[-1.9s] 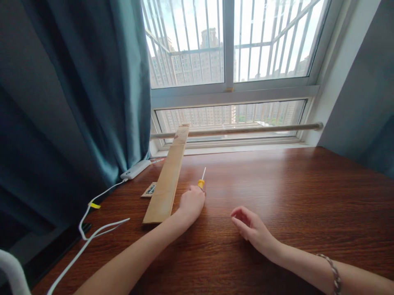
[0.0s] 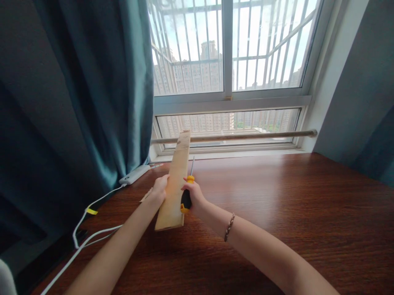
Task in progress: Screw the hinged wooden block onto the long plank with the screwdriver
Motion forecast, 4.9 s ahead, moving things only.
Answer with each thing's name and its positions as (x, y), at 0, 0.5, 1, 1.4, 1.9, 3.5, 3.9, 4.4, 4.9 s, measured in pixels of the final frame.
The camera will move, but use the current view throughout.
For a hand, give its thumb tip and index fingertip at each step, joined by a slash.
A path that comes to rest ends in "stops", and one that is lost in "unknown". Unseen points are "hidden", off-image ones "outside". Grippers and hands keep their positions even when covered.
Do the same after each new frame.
long wooden plank: (177, 178) (230, 175) (266, 176) (268, 176) (270, 177) (263, 175) (263, 175) (263, 175) (259, 176)
yellow and black screwdriver: (188, 191) (255, 195) (296, 197) (298, 196) (300, 196) (241, 197) (243, 197) (248, 201) (248, 201)
small wooden block: (145, 197) (145, 197) (145, 197) (145, 197) (145, 197) (156, 193) (158, 194) stops
left hand: (172, 175)/(175, 177) (223, 172)/(228, 174) unknown
right hand: (183, 189)/(183, 179) (248, 191)/(238, 179) (288, 193)/(275, 181) (290, 193)/(278, 180) (291, 192)/(280, 182) (242, 195)/(241, 196) (243, 193)/(244, 193) (253, 178)/(264, 164) (250, 179)/(262, 168)

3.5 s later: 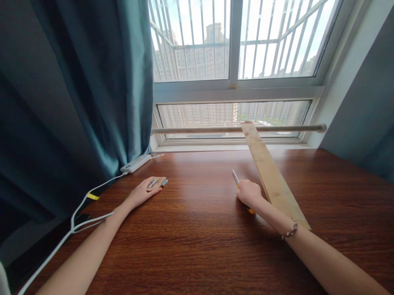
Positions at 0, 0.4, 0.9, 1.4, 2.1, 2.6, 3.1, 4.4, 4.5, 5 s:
small wooden block: (156, 183) (158, 183) (160, 183) (160, 183) (166, 185) stops
small metal hinge: (153, 184) (155, 184) (157, 183) (157, 183) (163, 185) stops
left hand: (162, 188)/(158, 180) (163, 188)/(161, 179) (166, 188)/(163, 181) (165, 188)/(163, 181) (171, 190)/(169, 181) stops
right hand: (242, 188)/(242, 189) (244, 187)/(245, 186) (255, 172)/(268, 159) (252, 173)/(265, 162) (174, 180)/(179, 181) (178, 180)/(183, 180) (178, 181)/(184, 179) (185, 185)/(183, 182) (184, 185)/(183, 182) (237, 160)/(238, 162)

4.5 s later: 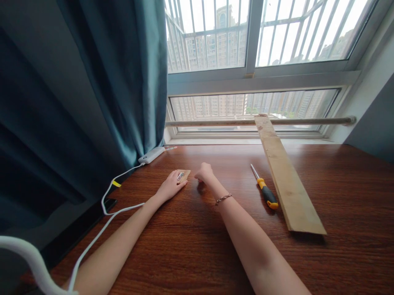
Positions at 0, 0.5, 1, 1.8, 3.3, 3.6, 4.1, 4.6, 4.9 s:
long wooden plank: (282, 170) (282, 170) (282, 170) (282, 170) (279, 169) (273, 169) (267, 170) stops
yellow and black screwdriver: (265, 189) (265, 189) (265, 189) (265, 189) (265, 189) (265, 189) (265, 189) (258, 194) (248, 184)
small wooden block: (183, 176) (182, 175) (190, 175) (223, 178) stops
small metal hinge: (180, 176) (180, 175) (188, 175) (222, 178) stops
left hand: (186, 181)/(182, 171) (186, 180)/(181, 171) (193, 179)/(187, 172) (228, 183)/(219, 174) (228, 182)/(220, 174) (228, 183)/(220, 174) (238, 193)/(237, 180) (265, 204)/(257, 198) (248, 195)/(242, 195)
right hand: (198, 177)/(197, 174) (255, 154)/(257, 156) (303, 183)/(309, 183) (297, 183)/(304, 184) (285, 166)/(280, 168) (279, 167)/(273, 168) (272, 166)/(267, 169) stops

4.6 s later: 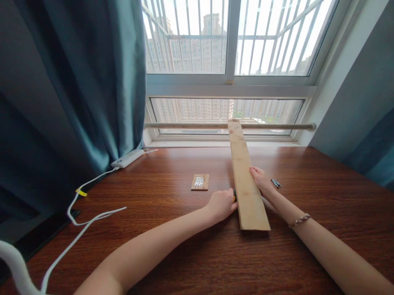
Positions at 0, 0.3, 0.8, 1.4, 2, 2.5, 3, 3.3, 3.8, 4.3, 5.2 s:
long wooden plank: (244, 171) (244, 172) (237, 167) (237, 168) (237, 168) (237, 168) (236, 166) (237, 167) (237, 166) (239, 144) (239, 144)
yellow and black screwdriver: (234, 194) (224, 185) (206, 180) (263, 178) (265, 189) stops
small wooden block: (200, 182) (200, 182) (200, 182) (200, 182) (201, 181) (200, 180) (199, 179) (200, 178) (200, 179) (209, 176) (216, 172)
small metal hinge: (199, 182) (199, 182) (199, 182) (199, 182) (200, 181) (198, 181) (197, 180) (197, 180) (198, 180) (206, 179) (230, 162)
left hand: (240, 203)/(234, 198) (225, 196)/(220, 196) (204, 192)/(205, 199) (224, 199)/(227, 187) (202, 192)/(203, 173) (201, 192)/(201, 175) (200, 190)/(201, 174) (200, 189)/(202, 174) (200, 190)/(202, 174) (210, 192)/(211, 170) (211, 171)/(211, 171)
right hand: (248, 167)/(245, 171) (248, 168)/(245, 172) (243, 161)/(242, 162) (255, 174)/(255, 179) (263, 191)/(262, 188) (262, 190)/(263, 184) (249, 194)/(247, 185) (252, 198)/(248, 189) (253, 200)/(250, 192) (224, 185)/(225, 180) (225, 163)/(227, 161)

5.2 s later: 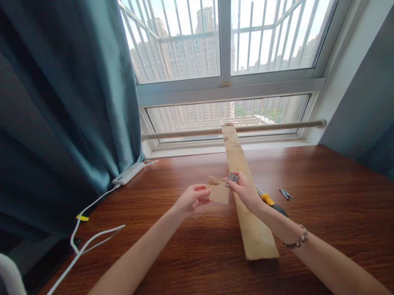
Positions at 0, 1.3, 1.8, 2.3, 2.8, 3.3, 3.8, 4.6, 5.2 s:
small wooden block: (218, 191) (213, 186) (211, 189) (213, 167) (215, 167) (216, 167) stops
small metal hinge: (233, 179) (230, 185) (227, 188) (225, 164) (226, 164) (227, 167) stops
left hand: (212, 189)/(213, 188) (211, 195)/(213, 190) (220, 192)/(223, 189) (222, 166)/(222, 167) (225, 166)/(226, 166) (226, 168)/(227, 168) (229, 170)/(228, 169) stops
right hand: (227, 180)/(230, 176) (226, 182)/(229, 181) (222, 183)/(229, 181) (231, 163)/(231, 162) (235, 177)/(230, 168) (235, 179)/(230, 170) (235, 180)/(230, 171) (235, 180)/(229, 172) (248, 175)/(242, 168)

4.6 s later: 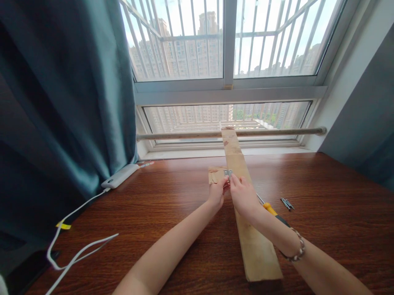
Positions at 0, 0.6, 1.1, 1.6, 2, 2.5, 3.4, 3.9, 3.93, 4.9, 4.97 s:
single screw: hidden hidden hidden hidden hidden hidden (289, 191) (234, 169) (234, 169) (231, 172) hidden
right hand: (235, 189)/(229, 179) (250, 184)/(243, 175) (291, 197)/(288, 198) (288, 199)/(285, 200) (289, 199)/(288, 201) (288, 198)/(288, 201) (288, 186)/(286, 187) (235, 168)/(235, 167) (235, 168)/(234, 167) (230, 169)/(230, 167) (233, 170)/(233, 165)

